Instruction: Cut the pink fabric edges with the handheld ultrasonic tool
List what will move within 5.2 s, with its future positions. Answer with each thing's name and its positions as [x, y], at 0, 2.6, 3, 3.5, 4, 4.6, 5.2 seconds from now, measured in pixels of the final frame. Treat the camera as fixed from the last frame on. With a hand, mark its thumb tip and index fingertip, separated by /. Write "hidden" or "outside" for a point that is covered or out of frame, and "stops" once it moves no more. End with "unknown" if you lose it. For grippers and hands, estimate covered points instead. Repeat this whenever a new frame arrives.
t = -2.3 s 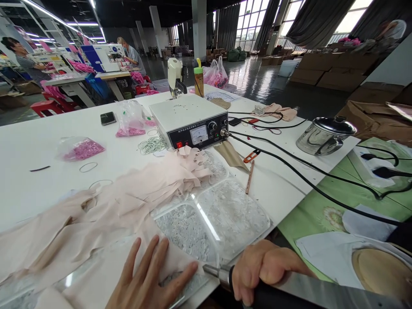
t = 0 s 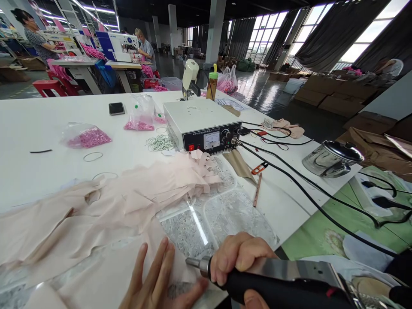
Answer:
black handheld ultrasonic cutter: [283, 283] [246, 241] [288, 269] [249, 293] [288, 308] outside [297, 295]
pale pink tapered fabric piece: [122, 270] outside [81, 298] [102, 271] [98, 278] [114, 269] [123, 256]
left hand: outside/[205, 279] outside/[46, 308] [147, 262]/[165, 250] [123, 294]/[142, 273] [116, 299]/[142, 284] [142, 287]/[162, 268] [169, 266]/[183, 251]
right hand: [245, 292]/[241, 271] [248, 236]/[242, 226] [274, 256]/[262, 240] [227, 280]/[216, 259] [266, 281]/[254, 255] [264, 283]/[265, 255] [274, 268]/[268, 247]

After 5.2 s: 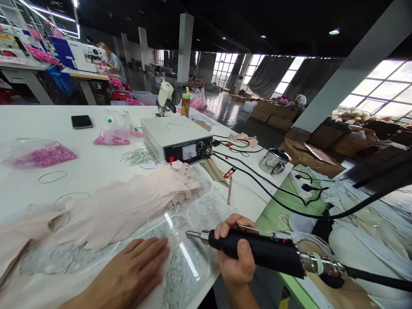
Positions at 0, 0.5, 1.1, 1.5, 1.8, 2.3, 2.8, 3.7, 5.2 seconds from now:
black handheld ultrasonic cutter: [257, 251] [263, 247] [272, 249] [265, 243] [263, 241] [264, 241] [264, 241] [257, 233] [241, 225]
pale pink tapered fabric piece: [109, 275] [126, 269] [134, 267] [132, 266] [134, 263] [133, 264] [134, 266] [134, 265] [134, 270]
left hand: [161, 273]/[173, 256] [177, 224]/[174, 235] [173, 254]/[188, 243] [171, 259]/[190, 244] [173, 261]/[190, 244] [172, 262]/[189, 244] [172, 261]/[188, 243] [173, 262]/[188, 244] [172, 263]/[185, 245]
right hand: [244, 239]/[239, 226] [250, 234]/[244, 222] [260, 239]/[252, 224] [254, 234]/[247, 219] [252, 232]/[245, 219] [256, 233]/[248, 220] [252, 234]/[245, 223] [242, 224]/[239, 219] [222, 220]/[220, 218]

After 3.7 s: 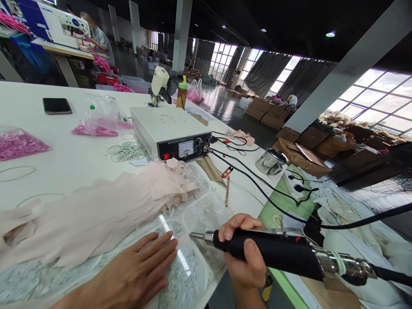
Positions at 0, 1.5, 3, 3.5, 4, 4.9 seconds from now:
black handheld ultrasonic cutter: [267, 251] [250, 243] [266, 248] [275, 253] [279, 247] [292, 268]
pale pink tapered fabric piece: [119, 285] [119, 290] hidden hidden hidden outside
right hand: [249, 239]/[245, 231] [228, 236]/[225, 232] [248, 243]/[239, 234] [254, 250]/[244, 238] [257, 253]/[244, 239] [276, 278]/[255, 257]

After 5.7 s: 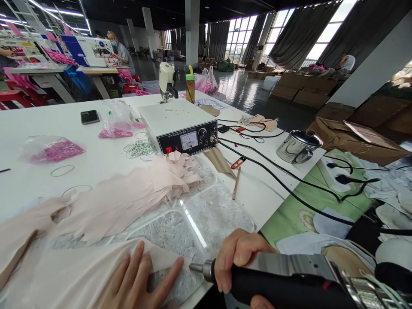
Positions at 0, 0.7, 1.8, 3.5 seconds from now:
black handheld ultrasonic cutter: [283, 283] [254, 266] [260, 272] [261, 279]
pale pink tapered fabric piece: [100, 270] [86, 289] [78, 292] [83, 287]
left hand: [174, 300]/[183, 261] [174, 302]/[183, 265] [181, 308]/[176, 268] [173, 302]/[184, 269]
right hand: [257, 287]/[241, 263] [244, 279]/[229, 254] [251, 264]/[233, 266] [242, 271]/[231, 270]

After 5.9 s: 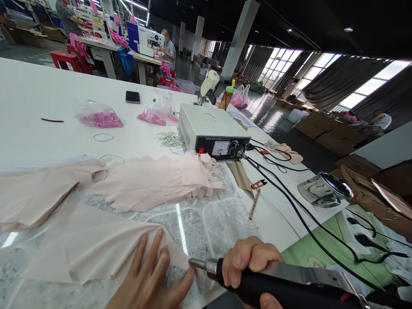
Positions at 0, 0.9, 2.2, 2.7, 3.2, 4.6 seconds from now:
black handheld ultrasonic cutter: hidden [290, 288] outside outside [301, 303] [263, 264]

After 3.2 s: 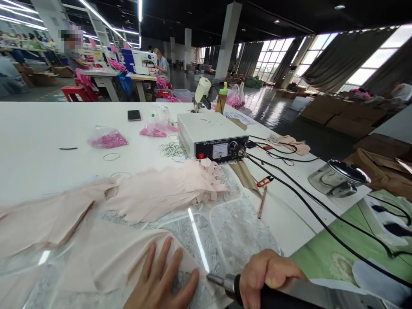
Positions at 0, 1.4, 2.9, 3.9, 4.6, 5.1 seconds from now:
black handheld ultrasonic cutter: [306, 298] [261, 260] [241, 247] [237, 241] [275, 255] [311, 295]
pale pink tapered fabric piece: [119, 256] [117, 260] [116, 258] [115, 262] [113, 260] [136, 265]
left hand: [191, 308]/[199, 271] [195, 291]/[197, 274] [193, 283]/[195, 271] [196, 289]/[193, 271] [179, 283]/[190, 266] [180, 236]/[181, 225]
right hand: [285, 286]/[270, 282] [241, 264]/[233, 249] [222, 244]/[216, 237] [217, 239]/[214, 228] [255, 244]/[245, 230] [295, 296]/[276, 271]

